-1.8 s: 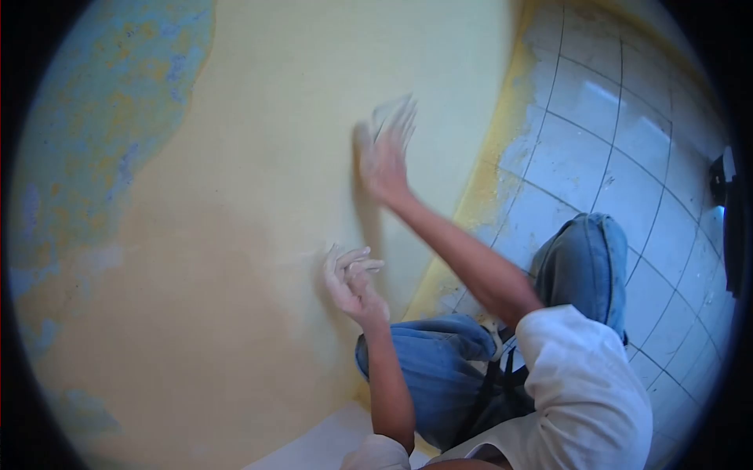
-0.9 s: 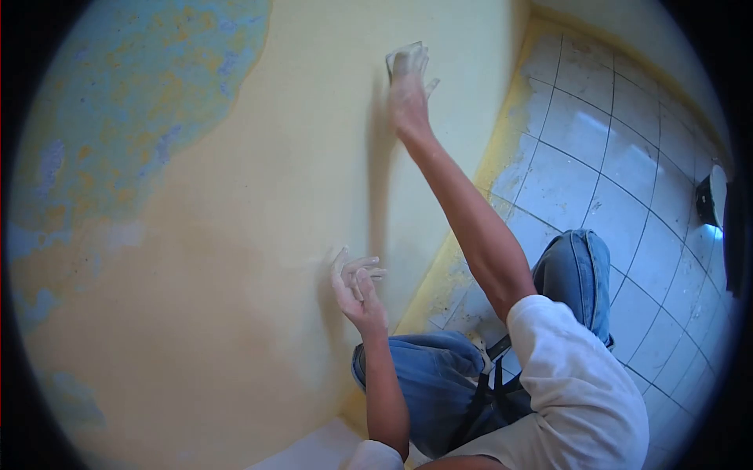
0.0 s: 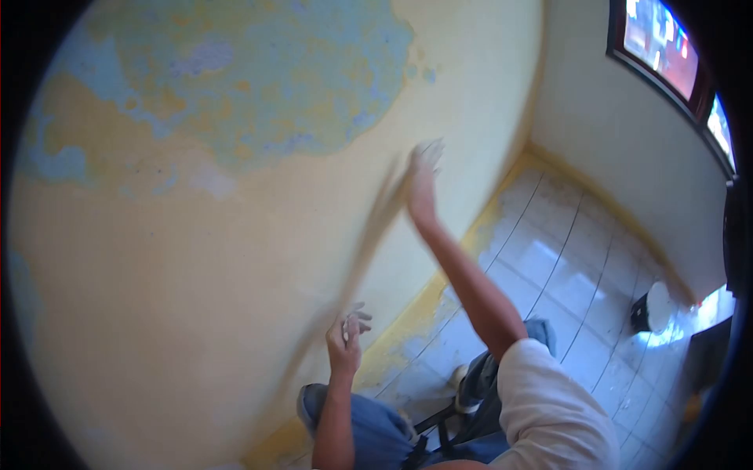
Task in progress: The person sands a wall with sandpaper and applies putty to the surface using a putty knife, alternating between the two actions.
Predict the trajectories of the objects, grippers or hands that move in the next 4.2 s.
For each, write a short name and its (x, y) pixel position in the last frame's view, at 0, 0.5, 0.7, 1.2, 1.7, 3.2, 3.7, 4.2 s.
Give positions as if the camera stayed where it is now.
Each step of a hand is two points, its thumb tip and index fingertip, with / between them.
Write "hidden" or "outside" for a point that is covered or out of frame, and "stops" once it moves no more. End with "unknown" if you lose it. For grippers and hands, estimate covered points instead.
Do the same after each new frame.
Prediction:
folded sandpaper piece: (424, 154) (446, 122) (454, 114) (457, 95) (386, 208) (399, 308) (397, 325) (389, 326)
left hand: (354, 313)/(362, 304) (343, 323)/(353, 315) (350, 315)/(362, 307) (358, 309)/(371, 301) (361, 299)/(367, 289) (361, 320)/(357, 316) (393, 351)/(357, 306) (367, 333)/(354, 315)
right hand: (416, 150)/(436, 143) (445, 111)/(456, 114) (465, 98)/(452, 116) (434, 99)/(458, 95) (351, 240)/(386, 191) (405, 302)/(408, 292) (408, 312)/(402, 302) (400, 316)/(397, 310)

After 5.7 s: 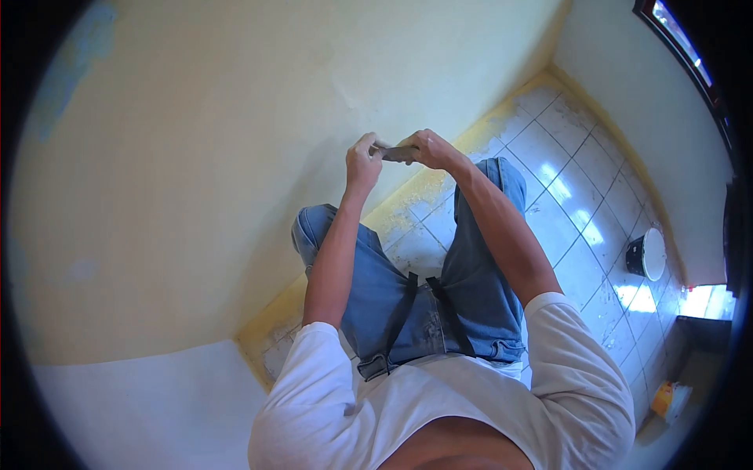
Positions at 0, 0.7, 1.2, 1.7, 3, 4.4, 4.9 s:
folded sandpaper piece: (399, 154) (414, 181) (411, 173) (407, 125) (396, 110) (335, 122) (341, 112)
left hand: (384, 150)/(384, 146) (407, 187)/(402, 182) (414, 180)/(405, 173) (389, 131)/(409, 125) (382, 119)/(400, 110) (314, 129)/(339, 119) (320, 120)/(338, 110)
right hand: (400, 154)/(394, 153) (426, 179)/(420, 176) (426, 171)/(426, 166) (433, 127)/(426, 122) (405, 187)/(400, 188) (394, 188)/(393, 179) (385, 192)/(384, 182)

